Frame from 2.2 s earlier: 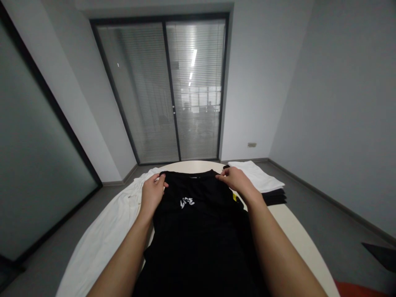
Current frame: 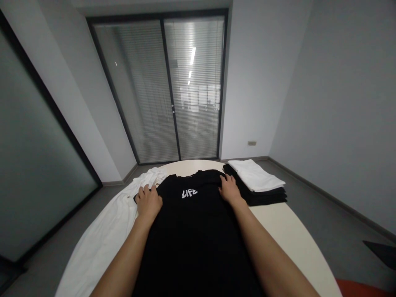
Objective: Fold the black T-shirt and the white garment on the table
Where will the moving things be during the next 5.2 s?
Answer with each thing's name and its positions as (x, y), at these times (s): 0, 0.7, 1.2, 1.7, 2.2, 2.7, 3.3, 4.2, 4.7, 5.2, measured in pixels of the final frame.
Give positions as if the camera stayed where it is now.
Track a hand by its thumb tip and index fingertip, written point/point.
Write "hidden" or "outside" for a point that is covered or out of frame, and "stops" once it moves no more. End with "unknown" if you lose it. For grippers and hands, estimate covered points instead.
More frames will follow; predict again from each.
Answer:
black T-shirt with white lettering: (193, 228) (197, 227) (198, 232) (198, 232) (198, 233) (198, 233) (194, 233) (193, 235) (193, 238) (193, 243)
left hand: (157, 195)/(154, 186) (187, 202)/(180, 192) (168, 206)/(166, 198) (153, 216)/(150, 209) (152, 211)/(148, 210) (153, 215)/(151, 207) (149, 213)/(144, 208) (150, 217)/(150, 207) (182, 225)/(187, 219) (178, 244)/(181, 221)
right hand: (221, 187)/(222, 176) (208, 187)/(211, 181) (221, 194)/(220, 190) (243, 200)/(245, 200) (246, 200)/(247, 201) (246, 201)/(245, 199) (210, 245)/(202, 215) (210, 278)/(195, 250) outside/(181, 287) outside

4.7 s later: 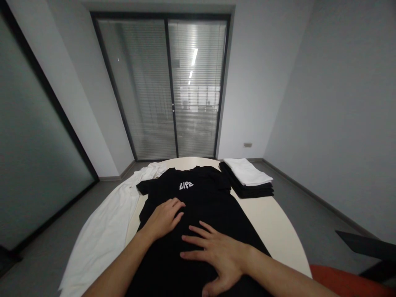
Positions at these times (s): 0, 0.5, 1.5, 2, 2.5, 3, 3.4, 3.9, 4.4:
left hand: (181, 211)/(185, 207) (177, 226)/(180, 208) (196, 197)/(189, 187) (198, 198)/(191, 186) (200, 198)/(196, 188) (195, 191)/(192, 185) (192, 190)/(188, 186) (169, 184)/(164, 178) (153, 180)/(156, 178)
right hand: outside/(181, 256) outside/(175, 280) (230, 185)/(227, 181) (230, 167)/(231, 167) (210, 176)/(210, 171) (197, 190)/(203, 182) (201, 182)/(203, 178) (200, 185)/(203, 179) (197, 186)/(200, 179)

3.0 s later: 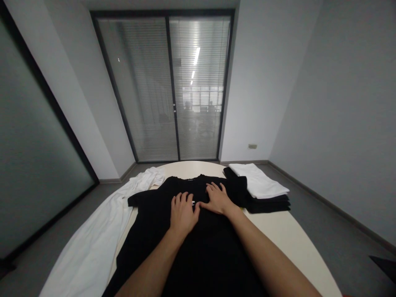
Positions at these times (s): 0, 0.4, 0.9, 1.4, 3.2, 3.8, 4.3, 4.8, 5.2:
black T-shirt with white lettering: (189, 233) (189, 234) (188, 235) (183, 237) (178, 244) (180, 243) (181, 247) (181, 242) (182, 242)
left hand: (196, 204)/(193, 196) (192, 203)/(189, 197) (166, 195)/(161, 187) (148, 191)/(152, 187) outside unknown
right hand: (198, 202)/(205, 191) (203, 193)/(205, 187) (202, 195)/(205, 187) (198, 196)/(202, 187) (228, 200)/(230, 184) (237, 206)/(226, 192) (231, 195)/(229, 189) (238, 195)/(231, 188) (232, 195)/(231, 189)

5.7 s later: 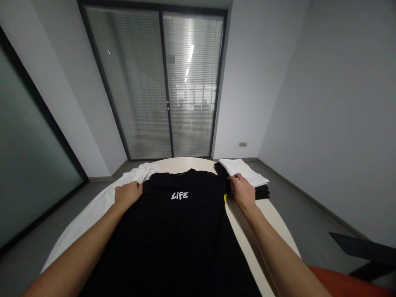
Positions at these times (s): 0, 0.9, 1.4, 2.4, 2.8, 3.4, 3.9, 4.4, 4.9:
black T-shirt with white lettering: (176, 229) (177, 221) (176, 226) stops
left hand: (143, 184)/(138, 189) (133, 172)/(135, 170) (131, 204)/(130, 206) (135, 202)/(128, 202) (130, 201)/(127, 200) (131, 203)/(127, 196) (125, 211)/(125, 203) (129, 205)/(121, 205) (129, 227)/(124, 211)
right hand: (232, 181)/(229, 179) (223, 193)/(224, 196) (222, 198)/(225, 201) (225, 212)/(230, 208) (226, 206)/(232, 206) (231, 214)/(230, 205) (230, 219)/(229, 206) (231, 213)/(225, 199) (228, 217)/(227, 204)

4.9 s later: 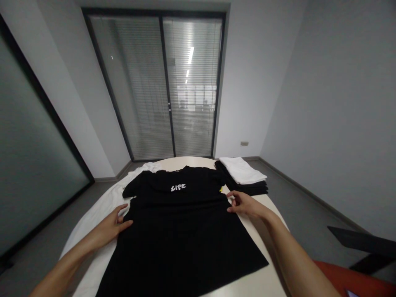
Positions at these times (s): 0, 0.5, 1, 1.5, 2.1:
left hand: (135, 219)/(130, 206) (131, 226)/(124, 214) (131, 230)/(125, 220) (130, 227)/(126, 213) (118, 234)/(119, 218)
right hand: (227, 211)/(227, 199) (231, 217)/(237, 214) (245, 233)/(253, 229) (242, 235)/(242, 220) (257, 274)/(247, 243)

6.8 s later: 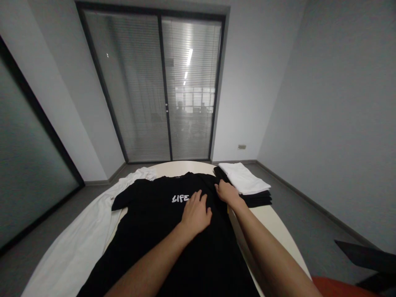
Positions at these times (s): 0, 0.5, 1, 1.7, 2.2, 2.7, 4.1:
left hand: (208, 209)/(206, 196) (207, 208)/(206, 195) (207, 208)/(207, 197) (196, 200)/(194, 191) (196, 202)/(190, 189) (201, 203)/(196, 190) (220, 224)/(224, 212)
right hand: (216, 186)/(221, 183) (221, 172)/(223, 174) (222, 175)/(223, 169) (199, 185)/(196, 178) (190, 185)/(193, 178) (219, 175)/(226, 171) (228, 176)/(228, 167)

